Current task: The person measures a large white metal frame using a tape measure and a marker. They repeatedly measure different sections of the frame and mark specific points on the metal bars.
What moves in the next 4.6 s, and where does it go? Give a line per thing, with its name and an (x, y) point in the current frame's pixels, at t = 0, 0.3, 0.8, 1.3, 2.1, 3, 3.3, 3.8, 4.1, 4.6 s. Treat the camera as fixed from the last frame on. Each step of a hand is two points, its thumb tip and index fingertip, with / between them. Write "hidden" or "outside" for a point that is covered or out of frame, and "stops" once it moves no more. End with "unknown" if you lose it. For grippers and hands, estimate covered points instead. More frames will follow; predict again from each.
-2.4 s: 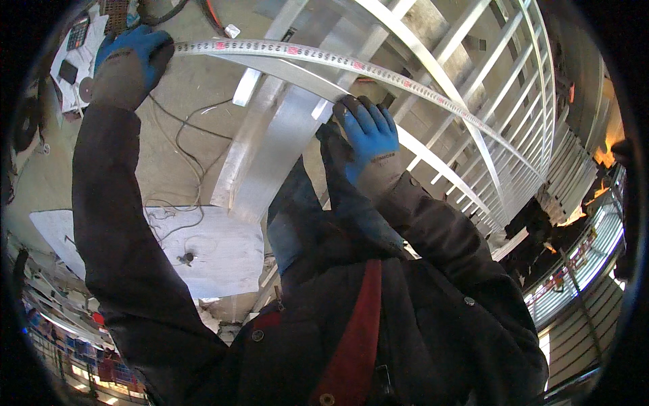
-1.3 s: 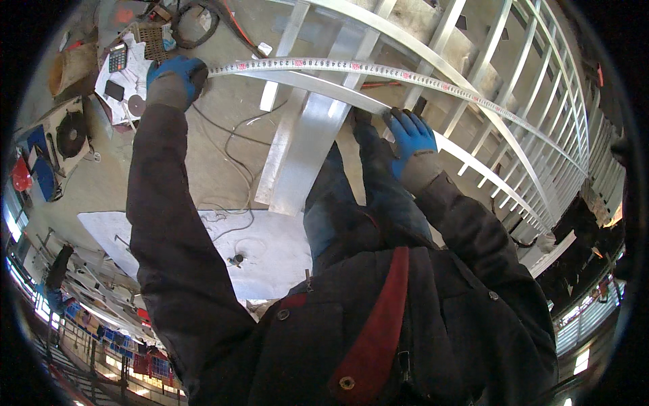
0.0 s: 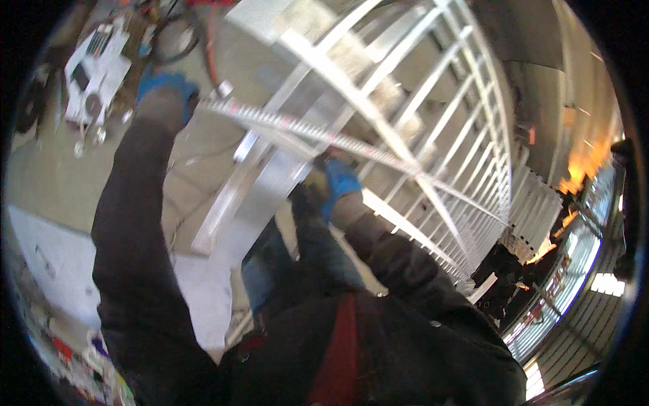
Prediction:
blue tape measure: (185, 101) (186, 102) (185, 101) (185, 101) (194, 93) (193, 94) (194, 96) (194, 95) (192, 95) (163, 162)
left hand: (193, 96)/(189, 94) (191, 100)/(187, 100) (192, 100)/(189, 99) (192, 98)/(190, 96) (190, 98)/(184, 99) (192, 98)/(187, 99) (191, 97)/(186, 101) (191, 96)/(187, 100) (192, 95)/(188, 99) (172, 156)/(167, 153)
right hand: (316, 189)/(323, 161) (314, 187)/(325, 157) (316, 177)/(320, 151) (317, 177)/(316, 147) (317, 172)/(321, 142) (320, 171)/(322, 141) (319, 170)/(322, 141) (319, 170)/(321, 141) (317, 170)/(320, 140) (340, 217)/(350, 196)

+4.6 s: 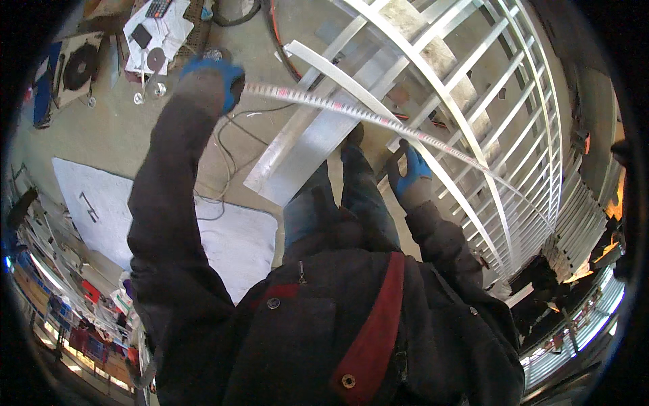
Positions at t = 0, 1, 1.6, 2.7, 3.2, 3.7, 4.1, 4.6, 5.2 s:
blue tape measure: (229, 85) (202, 100) (259, 37) (262, 42) (211, 141) (193, 201) (328, 189) (366, 175) (404, 222)
left hand: (238, 80)/(233, 79) (213, 102)/(208, 92) (257, 38)/(255, 37) (259, 44)/(257, 37) (218, 140)/(214, 139) (211, 199)/(206, 191) (343, 196)/(339, 181) (377, 180)/(365, 170) (414, 226)/(403, 216)
right hand: (391, 162)/(402, 143) (416, 194)/(407, 183) (394, 157)/(401, 145) (380, 150)/(386, 134) (412, 184)/(403, 179) (449, 199)/(443, 188) (447, 196)/(440, 191) (442, 196)/(435, 191) (448, 203)/(442, 199)

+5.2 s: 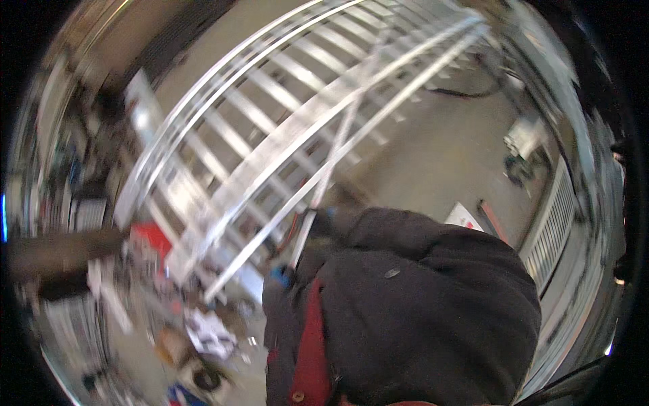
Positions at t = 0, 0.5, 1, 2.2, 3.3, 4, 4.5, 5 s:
blue tape measure: (287, 273) (292, 254) (292, 262) (430, 136) (490, 72) (478, 56) (468, 48) (470, 57)
left hand: (290, 266)/(290, 269) (296, 252)/(295, 251) (298, 257)/(301, 261) (440, 133)/(433, 133) (501, 75)/(494, 79) (479, 52)/(474, 53) (467, 42)/(461, 43) (466, 49)/(460, 53)
right hand: (310, 204)/(305, 211) (344, 111)/(335, 119) (362, 113)/(351, 121) (461, 101)/(450, 104) (504, 64)/(496, 66) (493, 45)/(487, 47) (508, 81)/(505, 84) (512, 70)/(513, 71)

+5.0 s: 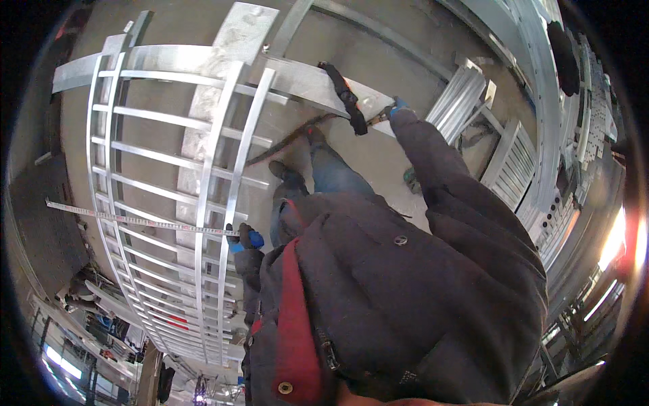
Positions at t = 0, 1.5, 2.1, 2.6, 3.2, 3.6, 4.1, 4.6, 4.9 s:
blue tape measure: (249, 239) (224, 229) (229, 216) (216, 207) (261, 205) (283, 205) (282, 203) (278, 196) (276, 194)
dark metal pliers: (380, 117) (255, 170) (197, 204) (201, 182) (184, 79) (154, 55) (109, 80) (118, 81) (120, 76)
left hand: (238, 226)/(238, 221) (216, 220)/(214, 208) (209, 208)/(208, 195) (191, 196)/(194, 178) (238, 196)/(245, 193) (259, 200)/(273, 200) (263, 196)/(275, 192) stops
right hand: (384, 108)/(392, 96) (270, 183)/(262, 163) (209, 212)/(205, 204) (216, 185)/(200, 180) (198, 80)/(197, 71) (167, 46)/(163, 38) (115, 67)/(113, 64) (118, 69)/(120, 67) (124, 66)/(120, 67)

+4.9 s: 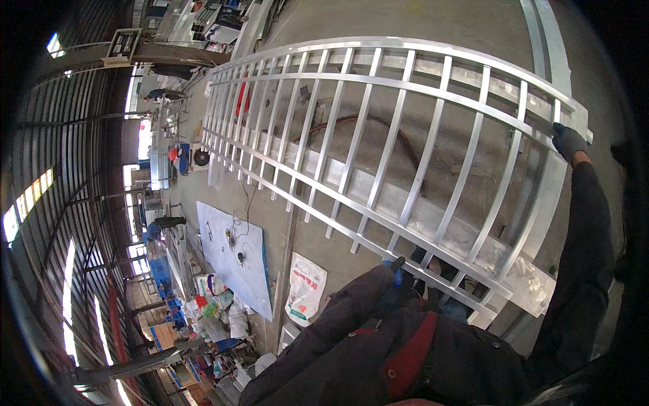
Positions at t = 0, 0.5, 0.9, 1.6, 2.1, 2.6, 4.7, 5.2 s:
dark metal pliers: (548, 130) (529, 265) (525, 325) (506, 324) (511, 302) (510, 298) (434, 267) (415, 257)
left hand: (400, 260)/(401, 268) (397, 254)/(395, 264) (398, 246)/(398, 256) (411, 243)/(414, 254) (415, 247)/(415, 254) (415, 251)/(413, 256) (411, 254)/(417, 257) (413, 259)/(418, 262)
right hand: (557, 139)/(555, 127) (530, 274)/(532, 263) (525, 340)/(528, 333) (503, 339)/(514, 333) (503, 321)/(513, 315) (511, 311)/(519, 306) (433, 280)/(447, 265) (418, 262)/(431, 254)

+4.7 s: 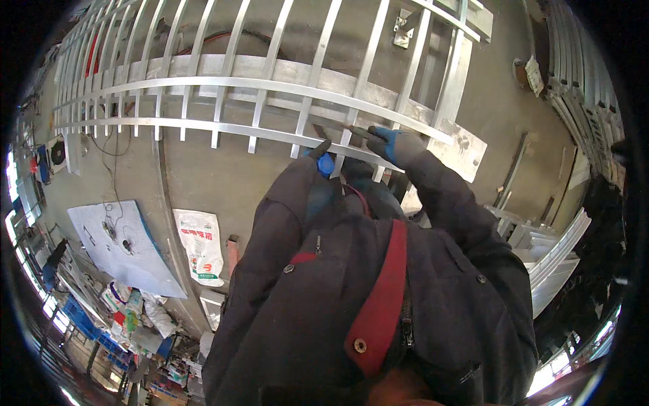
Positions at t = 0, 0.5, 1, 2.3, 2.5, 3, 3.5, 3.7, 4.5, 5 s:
dark metal pliers: (363, 134) (335, 130) (336, 130) (414, 160) (418, 146) (456, 169) (450, 147) (452, 162) (469, 120) (455, 143)
right hand: (371, 145)/(375, 131) (345, 131)/(352, 124) (341, 124)/(348, 120) (419, 153)/(423, 154) (420, 150)/(425, 148) (470, 172)/(474, 169) (454, 158)/(458, 155) (458, 167)/(459, 165) (466, 133)/(468, 131) (463, 152)/(465, 146)

